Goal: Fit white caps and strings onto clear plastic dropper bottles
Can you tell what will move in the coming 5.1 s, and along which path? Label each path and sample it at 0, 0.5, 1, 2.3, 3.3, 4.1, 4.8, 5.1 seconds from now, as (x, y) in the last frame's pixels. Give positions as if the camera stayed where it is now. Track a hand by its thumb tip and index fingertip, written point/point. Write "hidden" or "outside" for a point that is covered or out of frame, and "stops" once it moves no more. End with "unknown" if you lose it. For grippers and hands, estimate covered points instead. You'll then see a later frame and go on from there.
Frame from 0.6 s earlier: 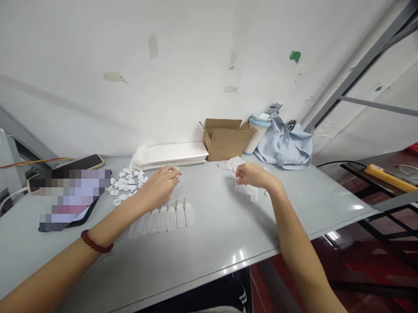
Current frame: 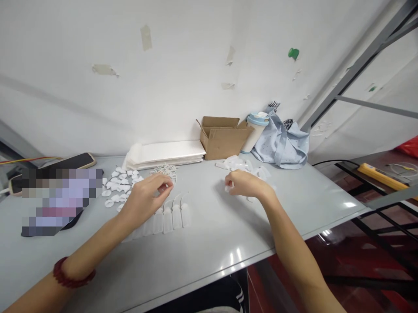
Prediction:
clear plastic dropper bottle: (229, 186) (185, 190) (183, 192) (199, 177) (187, 192) (187, 196) (194, 210) (192, 215)
white cap with thin curved nozzle: hidden hidden hidden (161, 180) (173, 185) (181, 180) (194, 190) (192, 195)
left hand: (172, 185)/(172, 189) (177, 191)/(172, 188) (176, 191)/(177, 191) (164, 183)/(167, 184) (182, 186)/(180, 190) (179, 191)/(182, 188) (197, 217)/(200, 200) (197, 222)/(198, 209)
right hand: (233, 191)/(228, 189) (191, 199)/(201, 193) (187, 202)/(188, 186) (197, 183)/(198, 175) (187, 202)/(183, 186) (189, 196)/(184, 187) (209, 172)/(207, 173) (210, 173)/(207, 174)

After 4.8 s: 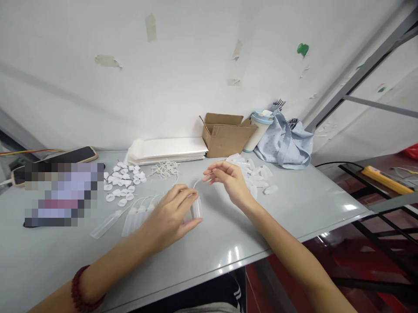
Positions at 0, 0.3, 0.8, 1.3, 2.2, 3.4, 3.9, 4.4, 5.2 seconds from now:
clear plastic dropper bottle: hidden hidden hidden hidden hidden (221, 164) (215, 164) (185, 187) (184, 191)
white cap with thin curved nozzle: (195, 187) (193, 192) (192, 199) stops
white cap with thin curved nozzle: hidden hidden hidden hidden hidden (156, 174) (164, 188) (165, 188) (174, 192)
left hand: (198, 214)/(201, 197) (197, 219)/(199, 207) (314, 230)/(289, 218) (319, 223)/(302, 208) (214, 171)/(210, 177) (158, 177)/(157, 175) (169, 184)/(167, 186) (175, 184)/(175, 188) (177, 190)/(179, 191)
right hand: (212, 170)/(210, 171) (212, 171)/(209, 171) (147, 166)/(141, 171) (93, 210)/(102, 201) unknown

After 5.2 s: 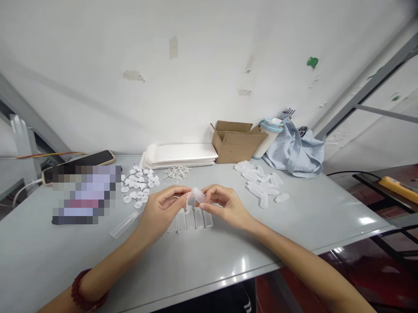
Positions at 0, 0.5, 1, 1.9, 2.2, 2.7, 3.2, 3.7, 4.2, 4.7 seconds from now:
clear plastic dropper bottle: (199, 196) (201, 205) (211, 183) (213, 187) (209, 193) (215, 204) (210, 213) (208, 207) (210, 210) (210, 210)
clear plastic dropper bottle: hidden hidden hidden hidden hidden hidden hidden hidden (251, 187) (232, 182)
white cap with thin curved nozzle: (189, 196) (189, 199) (203, 176) (211, 174) (207, 178) (215, 186) (213, 191) (211, 196) (209, 200) (209, 200)
left hand: (193, 194)/(194, 195) (198, 200)/(197, 199) (203, 210)/(205, 202) (205, 211)/(209, 195) (208, 203)/(209, 183) (218, 210)/(223, 197) (213, 217)/(216, 207) (211, 202)/(211, 193) (175, 171)/(183, 171) (181, 164)/(180, 164)
right hand: (201, 208)/(209, 205) (199, 214)/(200, 204) (211, 190)/(209, 180) (213, 183)/(211, 182) (211, 186)/(205, 188) (221, 176)/(218, 179) (232, 169)/(228, 173) (251, 183)/(249, 181) (257, 193)/(255, 187) (234, 187)/(234, 186)

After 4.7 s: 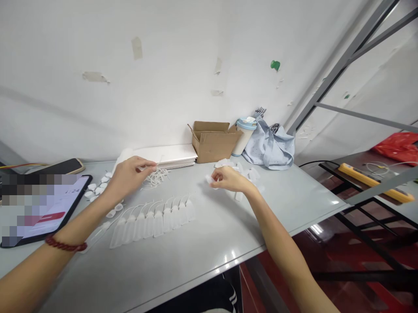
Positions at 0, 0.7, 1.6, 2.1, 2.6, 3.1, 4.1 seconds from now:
clear plastic dropper bottle: (211, 180) (177, 204) (180, 193) (193, 198) (197, 209) stops
white cap with thin curved nozzle: (157, 165) (165, 193) (177, 182) (192, 185) (193, 192) (193, 198) (193, 198)
left hand: (156, 167)/(157, 168) (168, 198)/(168, 199) (170, 202)/(173, 193) (194, 202)/(198, 188) (197, 215)/(198, 205) (167, 185)/(168, 182) (145, 177)/(143, 177)
right hand: (212, 185)/(213, 184) (174, 212)/(174, 206) (179, 203)/(178, 192) (191, 190)/(192, 192) (202, 202)/(204, 209) (222, 187)/(224, 194) (221, 189)/(220, 189)

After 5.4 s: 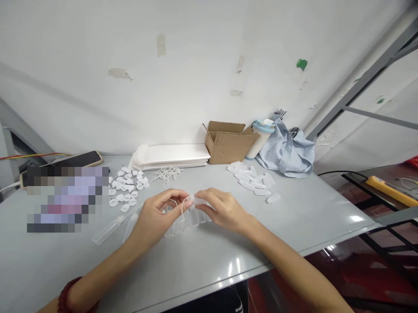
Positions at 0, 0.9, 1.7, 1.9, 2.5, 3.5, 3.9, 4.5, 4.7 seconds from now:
clear plastic dropper bottle: (195, 201) (197, 205) (205, 201) (206, 196) (216, 209) stops
white cap with thin curved nozzle: (185, 202) (180, 198) (200, 180) (202, 178) hidden (210, 200) stops
white cap with thin curved nozzle: hidden hidden hidden hidden hidden hidden hidden (176, 166) (168, 172)
left hand: (193, 201)/(189, 201) (192, 201)/(189, 201) (199, 209)/(206, 191) (206, 203)/(212, 184) (217, 215)/(219, 205) (191, 182)/(191, 178) (177, 170)/(180, 172) (177, 165)/(177, 168) (170, 173)/(169, 174)
right hand: (198, 206)/(195, 200) (195, 211)/(186, 200) (204, 192)/(201, 187) (208, 190)/(203, 188) (223, 194)/(224, 196) (231, 184)/(229, 183) (244, 182)/(242, 177) (245, 184)/(241, 179) (247, 188)/(243, 181)

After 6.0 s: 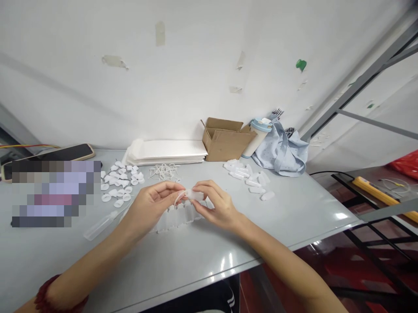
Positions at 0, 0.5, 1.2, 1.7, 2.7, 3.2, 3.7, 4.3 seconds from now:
clear plastic dropper bottle: (195, 195) (194, 196) (195, 198) (198, 198) (219, 206) (214, 207) stops
white cap with thin curved nozzle: (182, 196) (184, 199) (185, 198) (192, 179) hidden hidden (212, 196) (212, 196)
left hand: (186, 192)/(185, 193) (190, 194)/(188, 196) (190, 198)/(188, 201) (193, 206)/(198, 189) (221, 210)/(220, 204) (216, 214)/(219, 204) (182, 181)/(179, 185) (170, 167)/(167, 166)
right hand: (195, 201)/(191, 193) (195, 202)/(190, 192) (194, 203)/(190, 194) (197, 191)/(192, 188) (233, 157)/(232, 165) (232, 158)/(232, 166) (241, 172)/(235, 169) (231, 178)/(229, 175)

